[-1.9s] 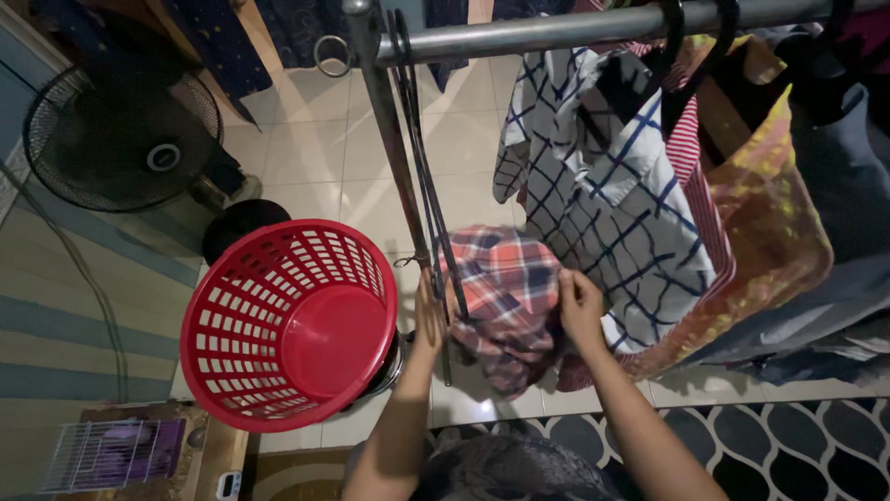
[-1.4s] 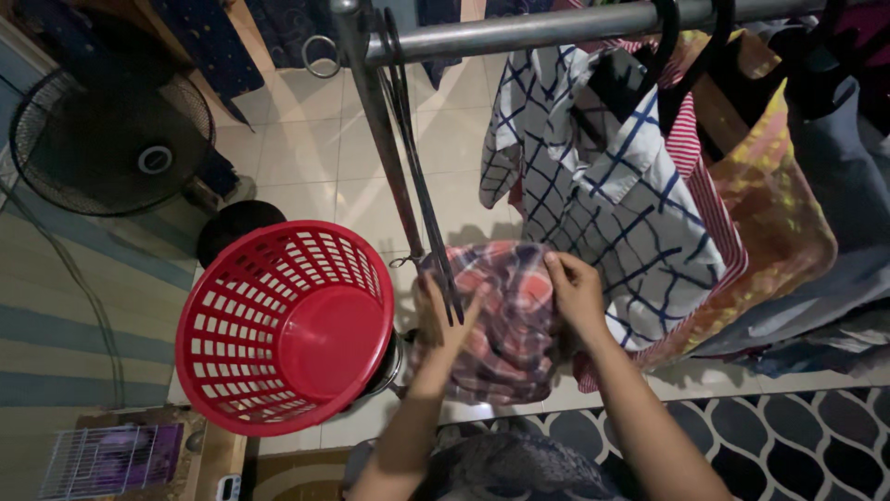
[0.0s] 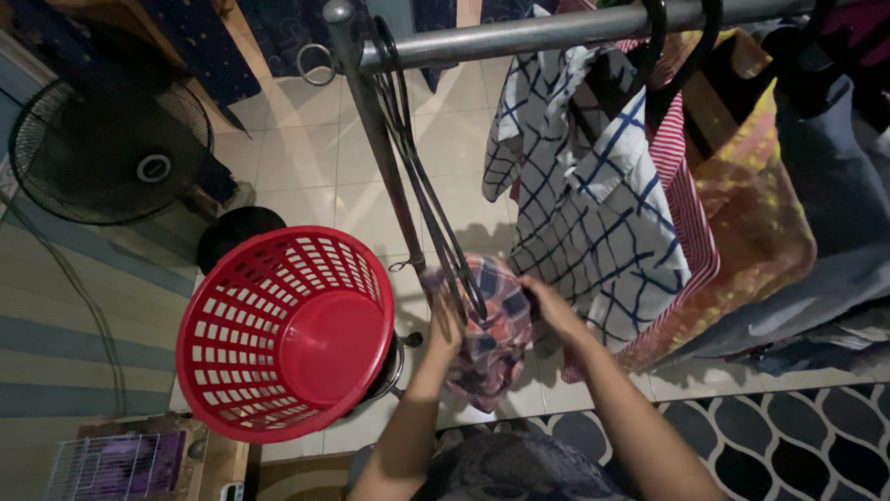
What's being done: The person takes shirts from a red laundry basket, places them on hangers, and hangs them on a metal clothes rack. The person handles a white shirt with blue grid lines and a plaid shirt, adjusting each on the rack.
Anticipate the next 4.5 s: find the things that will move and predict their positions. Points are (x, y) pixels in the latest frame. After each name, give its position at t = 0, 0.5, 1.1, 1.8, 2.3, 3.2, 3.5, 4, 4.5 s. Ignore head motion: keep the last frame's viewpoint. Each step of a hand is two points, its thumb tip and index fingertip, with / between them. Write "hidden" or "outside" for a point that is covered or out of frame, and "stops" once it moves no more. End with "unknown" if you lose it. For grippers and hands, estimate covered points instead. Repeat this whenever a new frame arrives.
pink plaid shirt: (489, 327) (492, 320) (508, 349) (502, 343) (498, 338) (502, 341) (500, 345) (504, 349) (505, 357)
left hand: (447, 289)/(458, 279) (457, 286)/(442, 268) (491, 306)/(485, 302) (468, 310)/(461, 289) (452, 291)/(460, 300) (489, 325)/(474, 301) (471, 305)/(488, 306) (485, 310)/(498, 314) (511, 333)/(497, 310)
right hand: (528, 283)/(512, 289) (522, 271)/(515, 273) (539, 303)/(531, 286) (538, 303)/(524, 285) (529, 309)/(533, 283) (533, 291)/(520, 286) (519, 320)/(521, 294) (527, 329)/(529, 302) (523, 312)/(520, 294)

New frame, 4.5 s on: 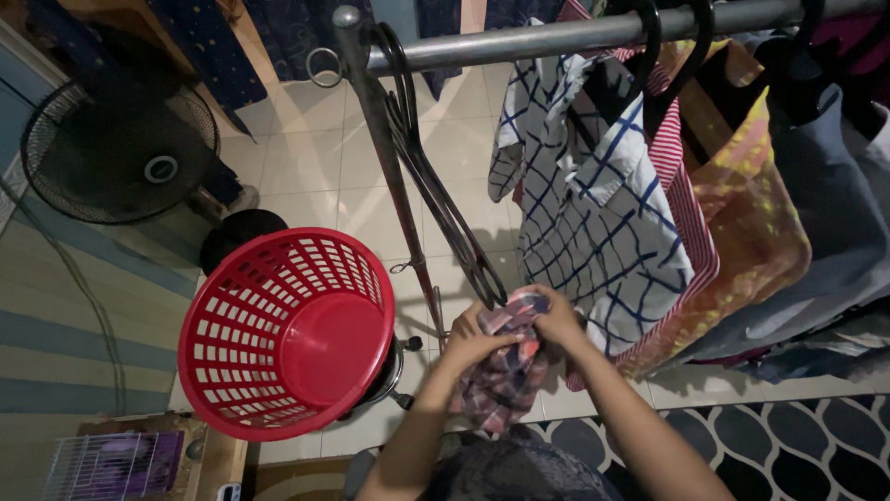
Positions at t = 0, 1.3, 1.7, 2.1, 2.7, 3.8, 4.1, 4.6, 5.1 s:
pink plaid shirt: (503, 359) (511, 362) (509, 355) (511, 351) (498, 330) (484, 347) (510, 344) (519, 326) (502, 342)
left hand: (510, 335)/(497, 313) (492, 333)/(493, 316) (478, 312)/(493, 313) (490, 314)/(498, 306) (481, 308)/(477, 300) (473, 288)/(472, 280) (458, 290)/(445, 275) (455, 279)/(465, 276) (482, 290)/(467, 278)
right hand: (522, 315)/(519, 297) (524, 324)/(513, 307) (525, 336)/(501, 303) (537, 305)/(519, 293) (563, 274)/(551, 283) (515, 301)/(516, 280) (533, 310)/(531, 280) (592, 278)/(606, 272) (529, 301)/(527, 284)

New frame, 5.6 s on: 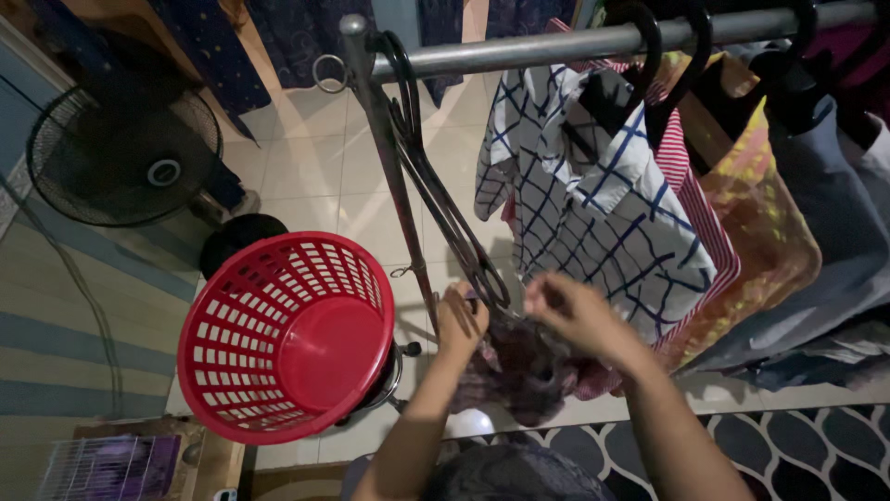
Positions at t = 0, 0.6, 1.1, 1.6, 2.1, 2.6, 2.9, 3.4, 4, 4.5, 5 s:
pink plaid shirt: (517, 365) (447, 351) (499, 339) (502, 297) (523, 271) (539, 298) (532, 324) (539, 317) (574, 333) (595, 332) (595, 230)
black plastic hanger: (438, 188) (442, 163) (521, 141) (627, 309) (566, 309) (582, 319) (586, 319) (547, 271) (590, 270) (594, 270) (582, 101)
left hand: (477, 299)/(474, 293) (490, 300)/(490, 292) (492, 281)/(485, 265) (491, 220)/(483, 210) (539, 227)/(538, 214) (584, 270)/(553, 225) (585, 272)/(547, 235) (524, 248)/(473, 239) (557, 243)/(506, 234) (566, 229)/(515, 225) (488, 138)/(465, 110)
right hand: (531, 309)/(534, 293) (476, 198)/(467, 177) (556, 204)/(557, 170) (711, 394)/(699, 368) (616, 371)/(608, 349) (636, 374)/(600, 359) (570, 352)/(567, 331) (661, 326)/(651, 314) (697, 327)/(692, 320) (683, 337)/(687, 321) (688, 194)/(695, 184)

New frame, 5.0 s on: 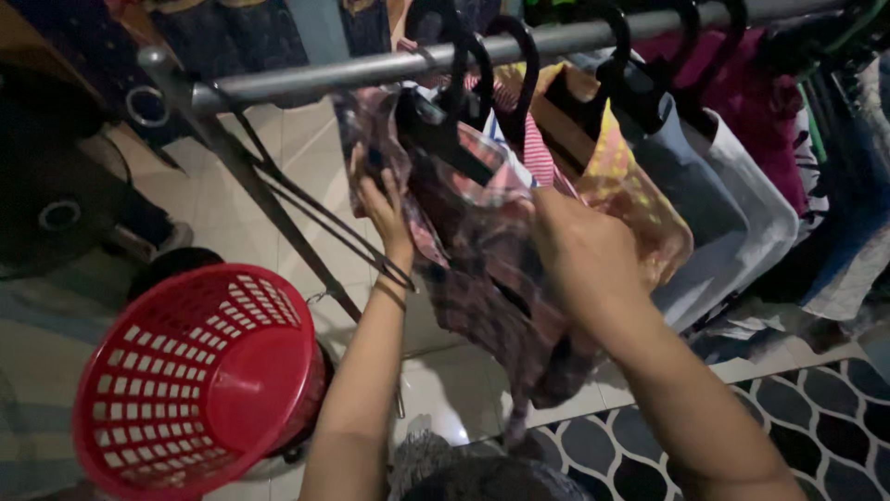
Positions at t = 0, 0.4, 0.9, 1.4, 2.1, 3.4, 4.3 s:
pink plaid shirt: (480, 257) (479, 261) (476, 267) (481, 280) (486, 272) (503, 286) (495, 276)
black plastic hanger: (445, 139) (437, 155) (450, 166) (427, 151) stops
left hand: (380, 175)/(358, 149) (352, 144)/(339, 134) (344, 123)/(334, 110) (451, 280)/(443, 230) (472, 226)/(476, 227) (450, 270)/(442, 258) (440, 255)/(435, 251)
right hand: (537, 222)/(542, 212) (513, 201)/(515, 191) (545, 280)/(565, 257) (537, 302)/(558, 259) (565, 329)/(581, 287) (460, 272)/(462, 257) (446, 249)/(452, 236)

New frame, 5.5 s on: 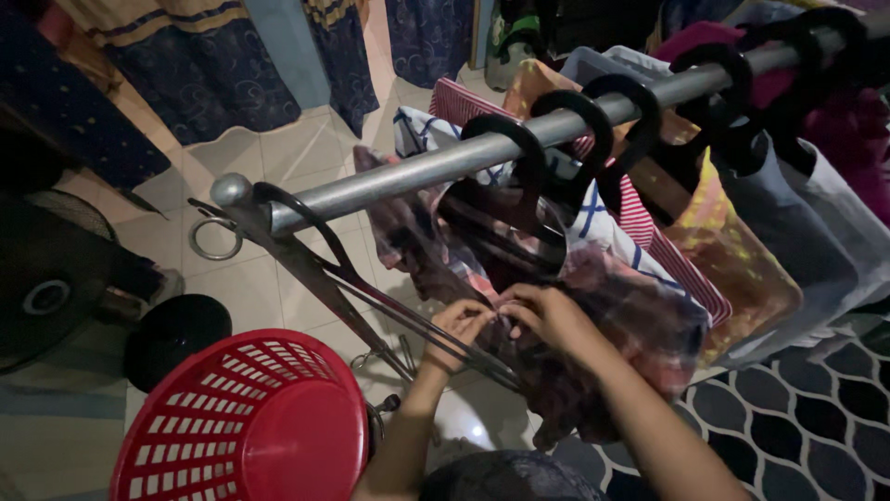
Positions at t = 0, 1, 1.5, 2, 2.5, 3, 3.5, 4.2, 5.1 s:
pink plaid shirt: (549, 306) (534, 309) (532, 307) (526, 300) (540, 307) (545, 318) (570, 379) (639, 329) (633, 334)
black plastic hanger: (517, 216) (517, 216) (510, 219) (535, 210) (535, 210) (567, 208) (559, 198) (697, 153) (781, 162)
white shirt with blue grid lines: (598, 230) (598, 230) (598, 230) (598, 230) (584, 250) (597, 264) (576, 237) (637, 213) (634, 197)
red and white striped shirt: (654, 244) (654, 244) (654, 244) (654, 244) (621, 257) (648, 318) (640, 319) (676, 249) (652, 225)
bunch of yellow, blue and white shirts on hangers: (758, 244) (758, 244) (758, 244) (758, 244) (758, 244) (758, 244) (725, 274) (731, 277) (682, 270)
left hand: (488, 315)/(487, 312) (389, 238)/(373, 220) (366, 129)/(362, 130) (455, 320)/(461, 333) (634, 364)/(610, 331) (596, 385)/(571, 351) (631, 296)/(514, 244) (671, 266)/(628, 202) (649, 263)/(632, 200)
right hand: (504, 310)/(500, 304) (625, 339)/(632, 319) (637, 368)/(645, 335) (682, 287)/(698, 236) (626, 311)/(614, 259) (835, 272)/(868, 239) (765, 228)/(750, 200) (842, 182)/outside (670, 210)/(675, 198)

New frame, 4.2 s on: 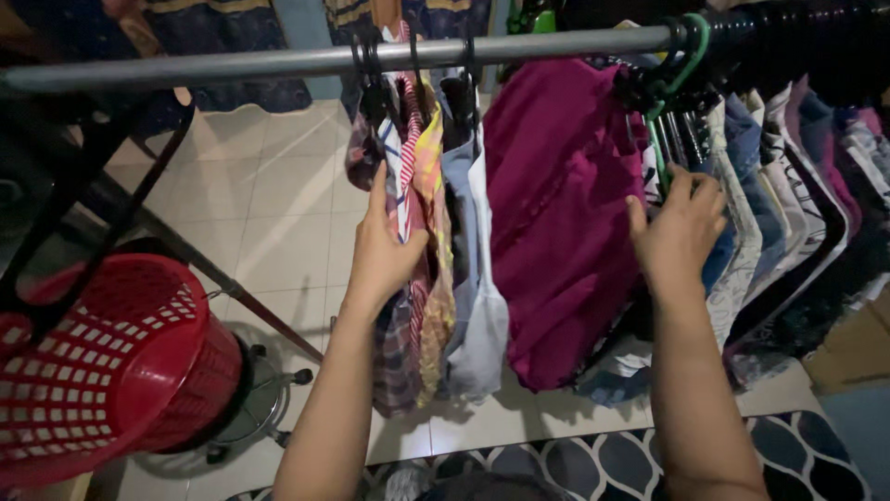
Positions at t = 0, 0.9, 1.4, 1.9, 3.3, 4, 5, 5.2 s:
pink plaid shirt: (385, 278) (373, 279) (361, 228) (375, 287) stops
black plastic hanger: (369, 104) (338, 97) stops
white shirt with blue grid lines: (394, 174) (387, 158) (382, 152) (359, 194) stops
red and white striped shirt: (413, 209) (402, 186) (401, 158) (414, 213) stops
bunch of yellow, blue and white shirts on hangers: (456, 244) (454, 244) (461, 250) (551, 360) (651, 470) (675, 454) (577, 263) (547, 237)
magenta garment: (567, 216) (567, 216) (567, 216) (567, 216) (528, 170) (519, 148) (373, 265) (387, 282)
left hand: (420, 228)/(383, 161) (407, 223)/(377, 157) (395, 225)/(377, 158) (649, 162)/(566, 94) (647, 163)/(677, 140) (602, 183)/(551, 91) (458, 214)/(382, 131) (461, 215)/(380, 130)
right hand: (630, 199)/(671, 165) (468, 193)/(482, 186) (485, 209)/(497, 200) (628, 423)/(636, 395) outside/(685, 493) outside (631, 194)/(656, 194) (581, 153)/(592, 162)

